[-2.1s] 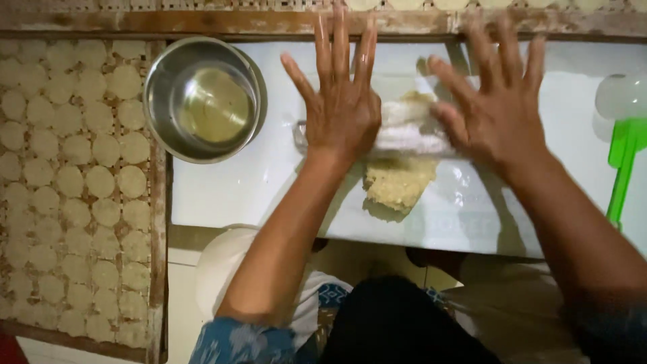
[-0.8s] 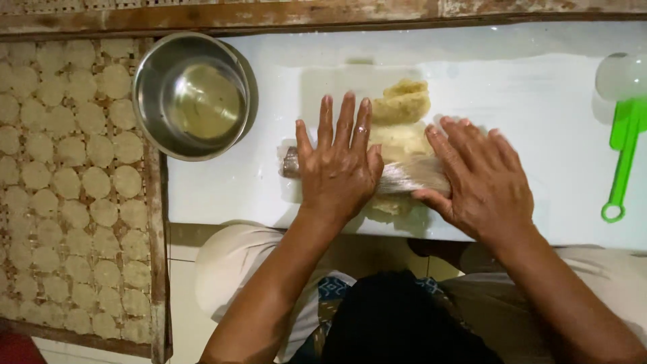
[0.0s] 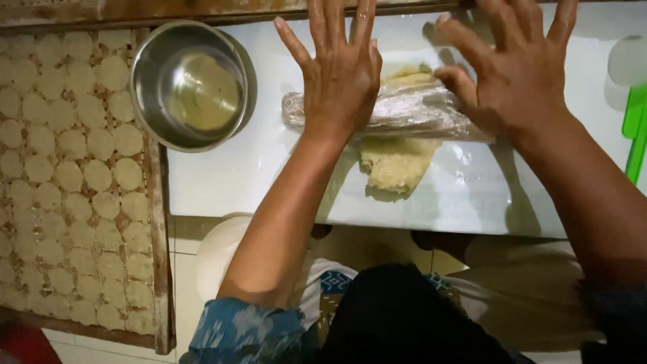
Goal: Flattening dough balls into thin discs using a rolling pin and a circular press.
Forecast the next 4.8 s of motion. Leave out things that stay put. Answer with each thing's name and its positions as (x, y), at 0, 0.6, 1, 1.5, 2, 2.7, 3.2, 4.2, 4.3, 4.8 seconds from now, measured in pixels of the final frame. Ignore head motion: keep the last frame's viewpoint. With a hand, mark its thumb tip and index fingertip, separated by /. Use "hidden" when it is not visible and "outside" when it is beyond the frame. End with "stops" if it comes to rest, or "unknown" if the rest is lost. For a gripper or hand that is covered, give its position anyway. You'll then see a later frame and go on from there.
plastic-wrapped wooden rolling pin: (392, 113) (387, 150) (389, 168) (385, 172) (385, 177) (383, 186) (382, 210) (385, 153) (387, 161) (390, 185)
left hand: (370, 46)/outside (369, 122)/(352, 79) (372, 146)/(349, 104) (373, 157)/(346, 115) (381, 167)/(350, 113) (351, 150)/(345, 92) (349, 178)/(340, 128) (338, 90)/(340, 24) (342, 105)/(337, 41) (361, 157)/(354, 115)
right hand: (434, 67)/(442, 20) (433, 130)/(445, 78) (428, 156)/(452, 97) (427, 172)/(461, 109) (427, 177)/(443, 128) (433, 153)/(439, 116) (438, 186)/(442, 148) (428, 90)/(443, 46) (429, 106)/(443, 65) (436, 204)/(428, 159)

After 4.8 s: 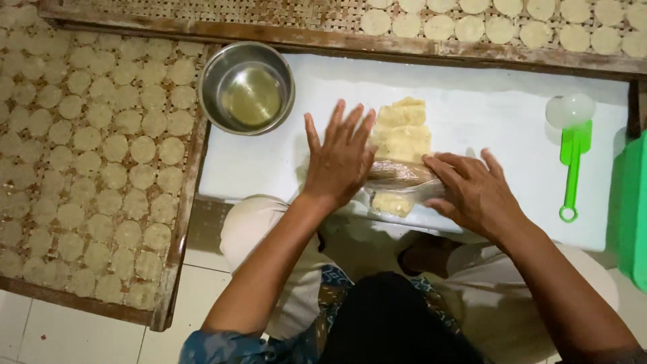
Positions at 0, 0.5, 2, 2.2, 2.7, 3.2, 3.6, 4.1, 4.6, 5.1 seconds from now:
plastic-wrapped wooden rolling pin: (394, 177) (391, 139) (397, 143) (398, 135) (397, 108) (404, 97) (390, 113) (391, 143) (388, 168) (388, 131)
left hand: (374, 148)/(373, 114) (382, 158)/(398, 121) (404, 161)/(400, 115) (411, 146)/(405, 99) (413, 85)/(413, 45) (418, 57)/(417, 13) (406, 100)/(396, 55) (394, 162)/(390, 114) (385, 157)/(379, 122) (379, 112)/(383, 64)
right hand: (430, 199)/(426, 160) (440, 161)/(432, 133) (422, 159)/(436, 116) (425, 140)/(437, 101) (436, 82)/(441, 51) (440, 60)/(445, 25) (422, 106)/(436, 67) (431, 165)/(427, 123) (420, 194)/(427, 157) (426, 123)/(434, 104)

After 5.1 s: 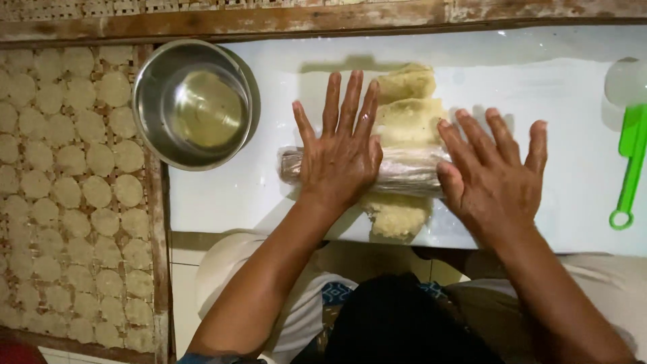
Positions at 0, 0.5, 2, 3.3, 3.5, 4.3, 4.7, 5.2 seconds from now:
plastic-wrapped wooden rolling pin: (389, 170) (398, 135) (389, 125) (395, 161) (392, 165) (384, 189) (391, 185) (387, 203)
left hand: (375, 140)/(373, 83) (351, 80)/(371, 12) (392, 135)/(378, 68) (376, 132)/(372, 69) (379, 137)/(370, 77) (379, 179)/(359, 134) (377, 128)/(358, 76) (350, 173)/(349, 115)
right hand: (437, 164)/(447, 123) (453, 85)/(456, 44) (442, 147)/(445, 84) (433, 140)/(446, 75) (432, 146)/(445, 84) (421, 187)/(453, 131) (446, 151)/(448, 101) (440, 177)/(443, 131)

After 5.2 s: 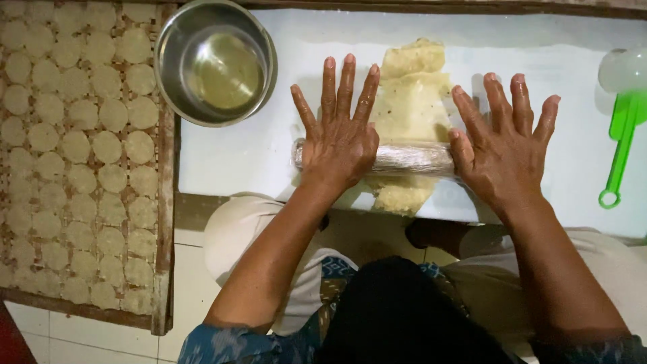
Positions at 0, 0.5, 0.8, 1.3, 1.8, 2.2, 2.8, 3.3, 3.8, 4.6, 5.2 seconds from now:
plastic-wrapped wooden rolling pin: (398, 159) (397, 180) (403, 174) (395, 108) (393, 144) (391, 150) outside outside outside outside (428, 106)
pale yellow piece of dough: (411, 126) (411, 126) (411, 126) (411, 126) (411, 126) (411, 126) (411, 126) (405, 115) (408, 118) (407, 139) (396, 169)
left hand: (364, 129)/(368, 67) (370, 152)/(366, 104) (388, 159)/(366, 110) (379, 34)/outside (387, 111)/(372, 59) (391, 150)/(378, 111) (391, 4)/outside (400, 36)/(405, 9) (404, 33)/outside (416, 72)/(429, 59) (349, 62)/(374, 27)
right hand: (454, 132)/(460, 88) (449, 166)/(465, 121) (432, 184)/(456, 138) (433, 53)/outside (425, 140)/(443, 82) (448, 168)/(438, 132) (579, 77)/(628, 22) (577, 102)/(622, 44) (577, 110)/(615, 56) (578, 120)/(616, 63) (463, 149)/(473, 92)

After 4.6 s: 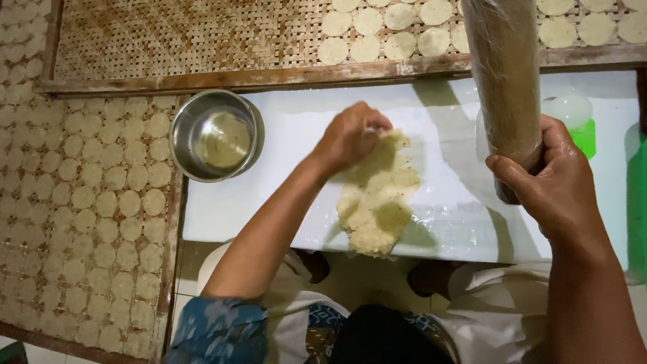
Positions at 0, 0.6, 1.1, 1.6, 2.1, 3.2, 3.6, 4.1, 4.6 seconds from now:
plastic-wrapped wooden rolling pin: (508, 86) (384, 162) (357, 175) (365, 190) (365, 211) (361, 202) (357, 171) (353, 180) (352, 190)
pale yellow piece of dough: (379, 192) (370, 218) stops
left hand: (380, 140)/(387, 131) (321, 131)/(333, 107) (356, 146)/(338, 105) (357, 144)/(342, 106) (346, 182)/(336, 143) (359, 174)/(342, 137) (357, 120)/(347, 94) (357, 141)/(349, 110) (352, 163)/(339, 128)
right hand: (496, 167)/(513, 127) (423, 197)/(422, 152) (398, 177)/(395, 145) (403, 155)/(412, 123) (398, 188)/(407, 150) (395, 178)/(406, 148) (381, 126)/(398, 97) (385, 152)/(398, 119) (374, 176)/(391, 140)

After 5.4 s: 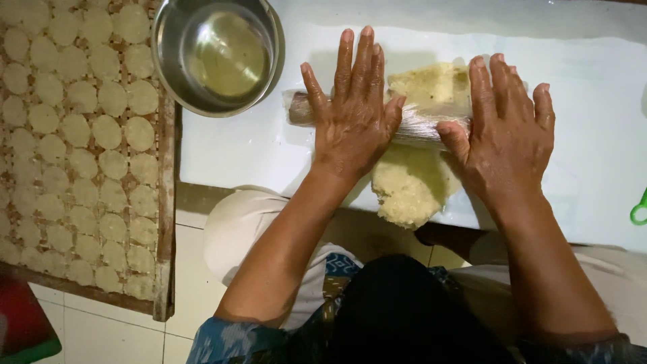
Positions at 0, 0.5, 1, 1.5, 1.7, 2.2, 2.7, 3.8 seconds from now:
plastic-wrapped wooden rolling pin: (402, 121) (398, 141) (404, 154) (416, 182) (410, 166) (419, 125) (413, 90) (429, 129)
left hand: (403, 96)/(374, 43) (394, 131)/(367, 82) (403, 171)/(395, 109) (405, 179)/(388, 128) (402, 150)/(387, 100) (397, 76)/(398, 11) (383, 16)/(398, 0) (419, 106)/(407, 50)
right hand: (440, 119)/(477, 61) (435, 157)/(475, 97) (461, 192)/(463, 136) (450, 202)/(475, 146) (459, 165)/(481, 108) (481, 78)/(495, 33) (481, 16)/outside (465, 161)/(484, 107)

